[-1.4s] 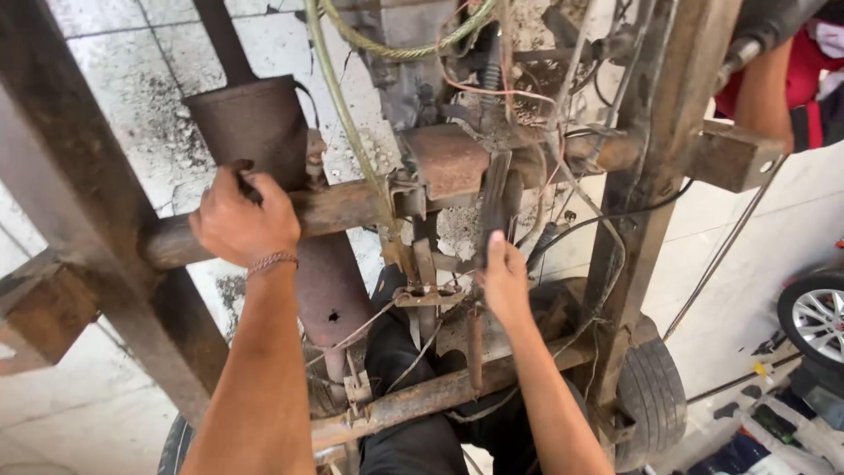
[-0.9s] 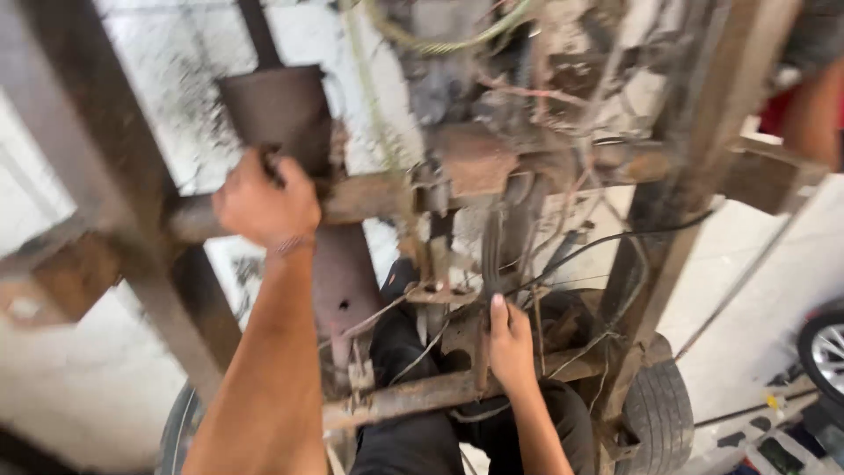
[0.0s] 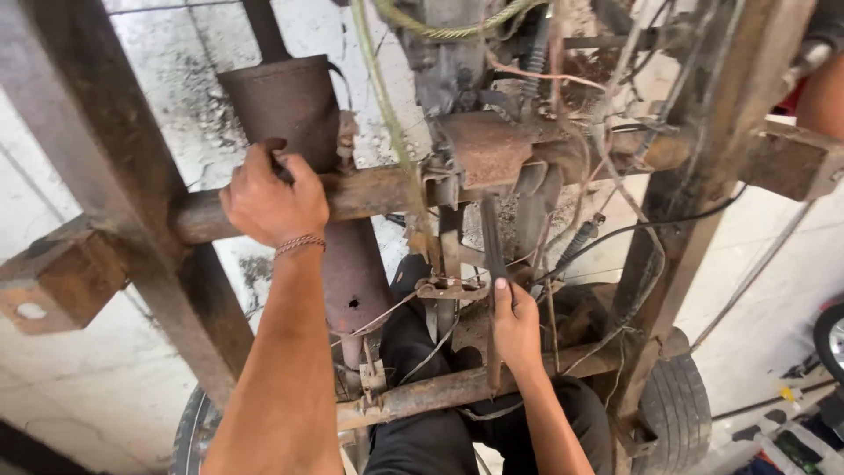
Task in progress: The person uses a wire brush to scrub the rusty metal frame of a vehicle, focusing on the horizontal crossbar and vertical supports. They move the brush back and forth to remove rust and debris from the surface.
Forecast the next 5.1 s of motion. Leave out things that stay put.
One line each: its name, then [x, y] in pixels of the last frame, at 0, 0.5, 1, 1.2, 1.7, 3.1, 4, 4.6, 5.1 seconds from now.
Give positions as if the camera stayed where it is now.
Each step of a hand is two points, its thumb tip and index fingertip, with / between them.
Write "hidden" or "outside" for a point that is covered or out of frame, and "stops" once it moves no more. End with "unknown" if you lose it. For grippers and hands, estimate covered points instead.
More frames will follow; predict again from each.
dark wire brush: [494, 253] [519, 245] [504, 244] [499, 235] [518, 238] [481, 249] [457, 278] [485, 263] [486, 236]
left hand: [284, 154]/[279, 153] [282, 157]/[278, 153] [281, 160]/[278, 156] [280, 162]/[277, 156] [273, 161]/[270, 155] [267, 164]/[265, 157] [266, 174]/[266, 164] [271, 176]/[273, 170] [266, 173]/[266, 165]
right hand: [500, 281]/[495, 307] [520, 276]/[506, 298] [507, 274]/[493, 293] [505, 256]/[488, 278] [521, 275]/[512, 301] [493, 273]/[491, 287] [466, 306]/[461, 318] [485, 294]/[471, 313] [483, 262]/[468, 281]

